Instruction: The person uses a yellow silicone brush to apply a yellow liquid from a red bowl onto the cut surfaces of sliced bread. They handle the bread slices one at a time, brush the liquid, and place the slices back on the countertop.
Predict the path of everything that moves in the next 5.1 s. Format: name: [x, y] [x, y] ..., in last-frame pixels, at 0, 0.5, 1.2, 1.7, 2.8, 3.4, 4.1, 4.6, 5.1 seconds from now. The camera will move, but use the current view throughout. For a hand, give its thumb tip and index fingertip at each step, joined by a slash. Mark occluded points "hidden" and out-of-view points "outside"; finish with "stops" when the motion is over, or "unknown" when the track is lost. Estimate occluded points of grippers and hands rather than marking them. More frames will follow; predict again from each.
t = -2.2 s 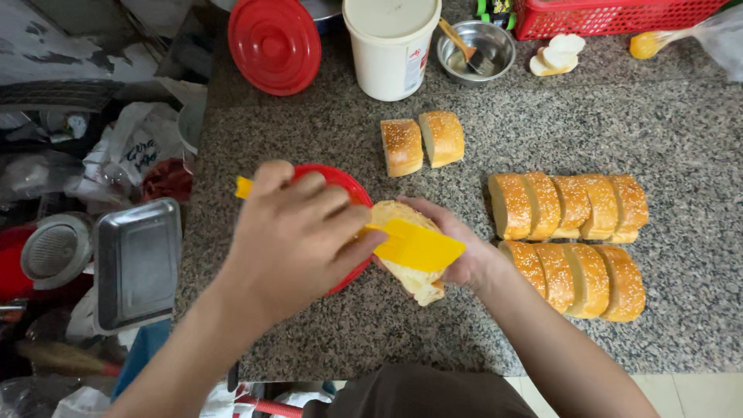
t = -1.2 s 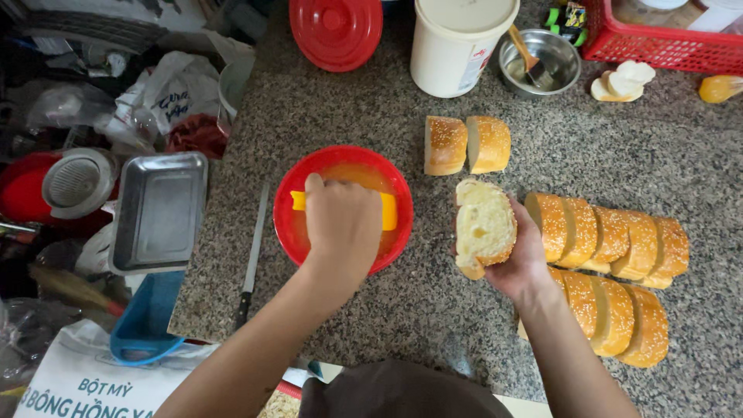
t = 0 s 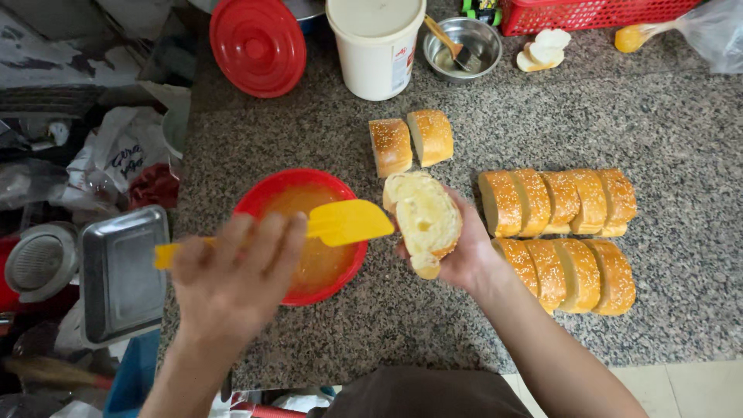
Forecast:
yellow silicone spatula: [313, 228] [312, 233] [400, 241] [571, 212] [588, 227] [354, 231] [207, 206] [213, 188] [257, 183]
sesame bread slice: [425, 222] [421, 220] [508, 227] [718, 233] [661, 269] [652, 269] stops
sesame bread slice with a large hole: [391, 146] [391, 146] [391, 146] [391, 146] [391, 146] [391, 146] [391, 137] [396, 135] [436, 160]
left hand: [287, 249]/[294, 219] [309, 240]/[291, 235] [388, 245]/[371, 247] [571, 215]/[545, 217] [593, 230]/[564, 230] [363, 263]/[332, 255] [203, 232]/[186, 219] [210, 209]/[199, 196] [250, 205]/[240, 188]
right hand: [443, 185]/[401, 190] [442, 178]/[402, 180] [539, 193]/[490, 189] outside/[731, 194] [697, 231]/[680, 226] [552, 169]/[546, 142] [380, 150]/[411, 113] [379, 128]/[409, 93] [469, 137]/[418, 132]

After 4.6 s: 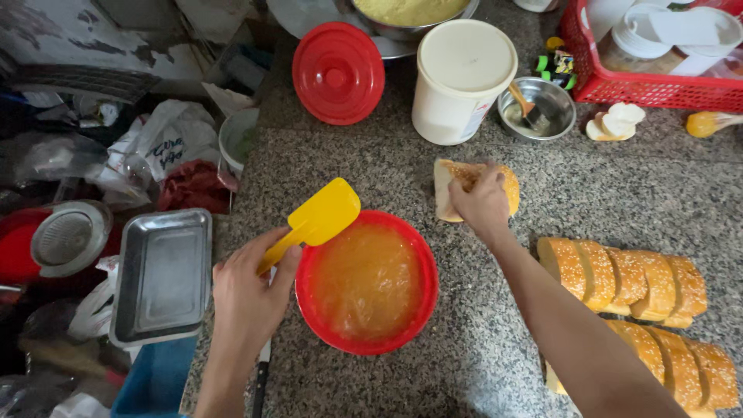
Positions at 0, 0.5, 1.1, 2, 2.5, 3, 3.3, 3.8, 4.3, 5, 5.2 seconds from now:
yellow silicone spatula: [303, 228] [361, 235] [372, 254] [414, 265] [400, 278] [428, 269] [470, 277] [451, 261] [450, 276] [401, 252] [397, 276]
sesame bread slice with a large hole: [454, 186] [504, 223] [483, 253] [493, 261] [491, 264] [471, 272] [475, 279] [477, 299] [488, 300] [499, 261] [501, 258]
left hand: [299, 250]/[286, 232] [353, 259]/[340, 237] [367, 277]/[350, 252] [397, 286]/[392, 288] [386, 280]/[378, 291] [406, 286]/[406, 267] [436, 311]/[446, 272] [441, 264]/[422, 263] [438, 276]/[414, 268] [390, 253]/[370, 255] [373, 280]/[368, 290]
right hand: [453, 183]/[488, 153] [573, 219]/[512, 202] [541, 224]/[490, 218] [534, 242]/[496, 237] [530, 239]/[490, 238] [519, 238]/[475, 240] [523, 242]/[481, 248] [504, 248]/[470, 261] [518, 246]/[482, 256] [543, 238]/[502, 238] [543, 242]/[504, 236]

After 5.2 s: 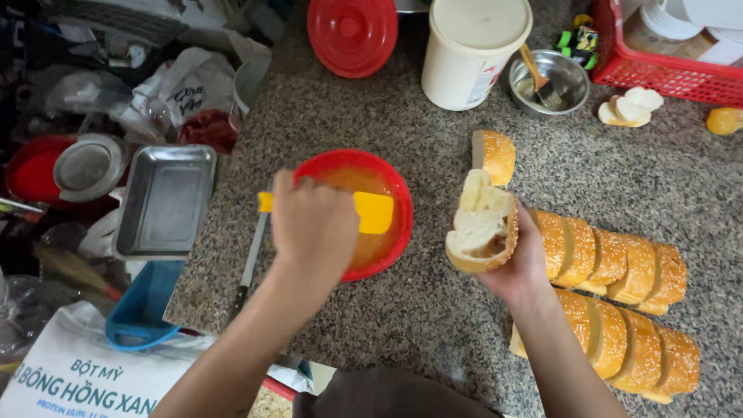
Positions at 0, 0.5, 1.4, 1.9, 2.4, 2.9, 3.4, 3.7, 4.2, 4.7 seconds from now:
yellow silicone spatula: [361, 211] [380, 220] [359, 217] [413, 224] [415, 240] [425, 192] [409, 205] [372, 241] [402, 235] [388, 237]
sesame bread slice with a large hole: [482, 224] [476, 231] [473, 234] [460, 228] [447, 240] [447, 254] [467, 261] [479, 239] [488, 241] [489, 250]
left hand: [337, 210]/[332, 220] [356, 212]/[351, 226] [345, 207]/[336, 216] [384, 249]/[392, 219] [399, 240]/[390, 228] [418, 201]/[402, 184] [400, 207]/[376, 196] [370, 237]/[353, 225] [389, 236]/[367, 225] [382, 238]/[361, 228]
right hand: [513, 203]/[478, 194] [514, 211]/[474, 208] [502, 211]/[471, 202] [489, 202]/[454, 196] [465, 199]/[435, 207] [466, 211]/[427, 212] [479, 197]/[444, 207] [509, 190]/[470, 197] [517, 188]/[481, 188] [527, 204]/[483, 200]

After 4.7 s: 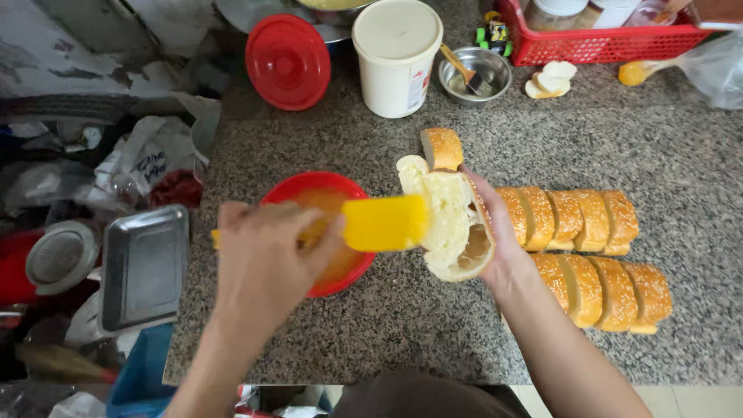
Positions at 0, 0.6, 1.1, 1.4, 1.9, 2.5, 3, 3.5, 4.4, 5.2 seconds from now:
yellow silicone spatula: [348, 225] [335, 241] [310, 258] [306, 248] [309, 225] [344, 204] [342, 205] [308, 212] [342, 211] [343, 221]
sesame bread slice with a large hole: [449, 221] [446, 223] [428, 226] [414, 226] [425, 219] [425, 214] [428, 211] [431, 209] [440, 223] [441, 228]
left hand: [342, 227]/[323, 224] [326, 245]/[313, 244] [304, 261]/[291, 270] [300, 250]/[288, 257] [294, 227]/[289, 242] [324, 216]/[325, 223] [321, 222]/[320, 225] [295, 210]/[292, 220] [333, 225]/[319, 213] [336, 219]/[322, 218]
right hand: [470, 171]/[433, 177] [476, 196]/[451, 194] [432, 257]/[464, 206] [405, 261]/[429, 195] [432, 211]/[440, 175] [443, 170]/[418, 184] [446, 173]/[416, 183] [449, 173]/[413, 184] [451, 172]/[417, 184] [443, 175]/[414, 190]

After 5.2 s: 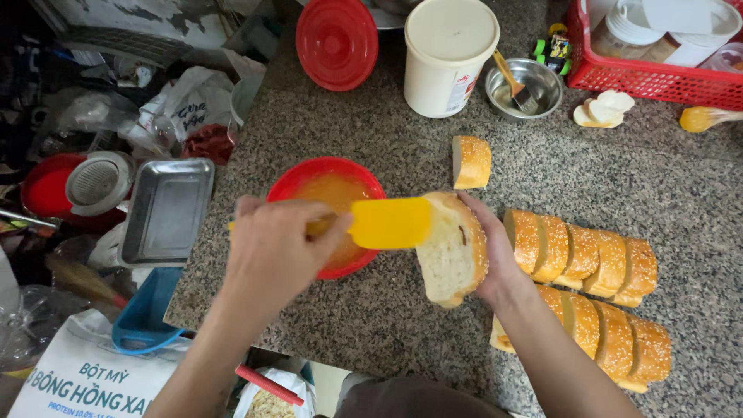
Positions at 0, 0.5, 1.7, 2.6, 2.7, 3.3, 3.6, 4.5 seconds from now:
yellow silicone spatula: [353, 224] [304, 197] [331, 205] [349, 213] [344, 212] [389, 228] [354, 253] [433, 251]
sesame bread slice with a large hole: [452, 248] [450, 233] [457, 229] [452, 230] [450, 230] [447, 231] [452, 239] [463, 236]
left hand: [345, 221]/[333, 216] [298, 193]/[282, 196] [325, 197]/[314, 199] [338, 206]/[327, 217] [334, 201]/[319, 212] [363, 248]/[366, 224] [348, 266]/[339, 249] [425, 251]/[398, 241]
right hand: [466, 197]/[433, 204] [474, 189]/[441, 193] [477, 202]/[439, 198] [479, 195]/[445, 195] [478, 195]/[444, 196] [479, 196]/[444, 193] [478, 199]/[448, 201] [483, 194]/[448, 200]

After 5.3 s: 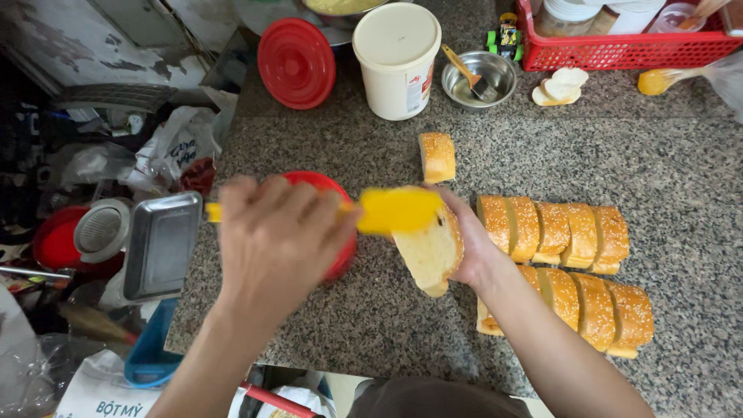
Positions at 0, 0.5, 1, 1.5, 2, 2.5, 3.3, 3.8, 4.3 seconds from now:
yellow silicone spatula: [361, 211] [328, 217] [327, 199] [317, 196] [241, 228] [251, 207] [322, 223] [302, 222] [295, 225]
sesame bread slice with a large hole: [428, 244] [470, 214] [502, 146] [483, 149] stops
small sesame bread slice: [437, 157] [437, 157] [437, 157] [437, 157] [432, 151] [418, 160] [428, 217] [424, 224] [417, 221]
left hand: [350, 211]/[328, 213] [321, 219]/[302, 217] [321, 201]/[304, 203] [309, 200]/[295, 203] [232, 233]/[221, 234] [242, 207]/[234, 205] [297, 222]/[297, 227] [286, 223]/[284, 234] [285, 221]/[277, 233]
right hand: [432, 187]/[403, 193] [488, 166]/[456, 178] [519, 114]/[510, 116] [493, 109]/[510, 99] [419, 154]/[448, 119] [413, 158]/[409, 145] [439, 190]/[406, 187] [433, 190]/[400, 194] [430, 189]/[400, 190]

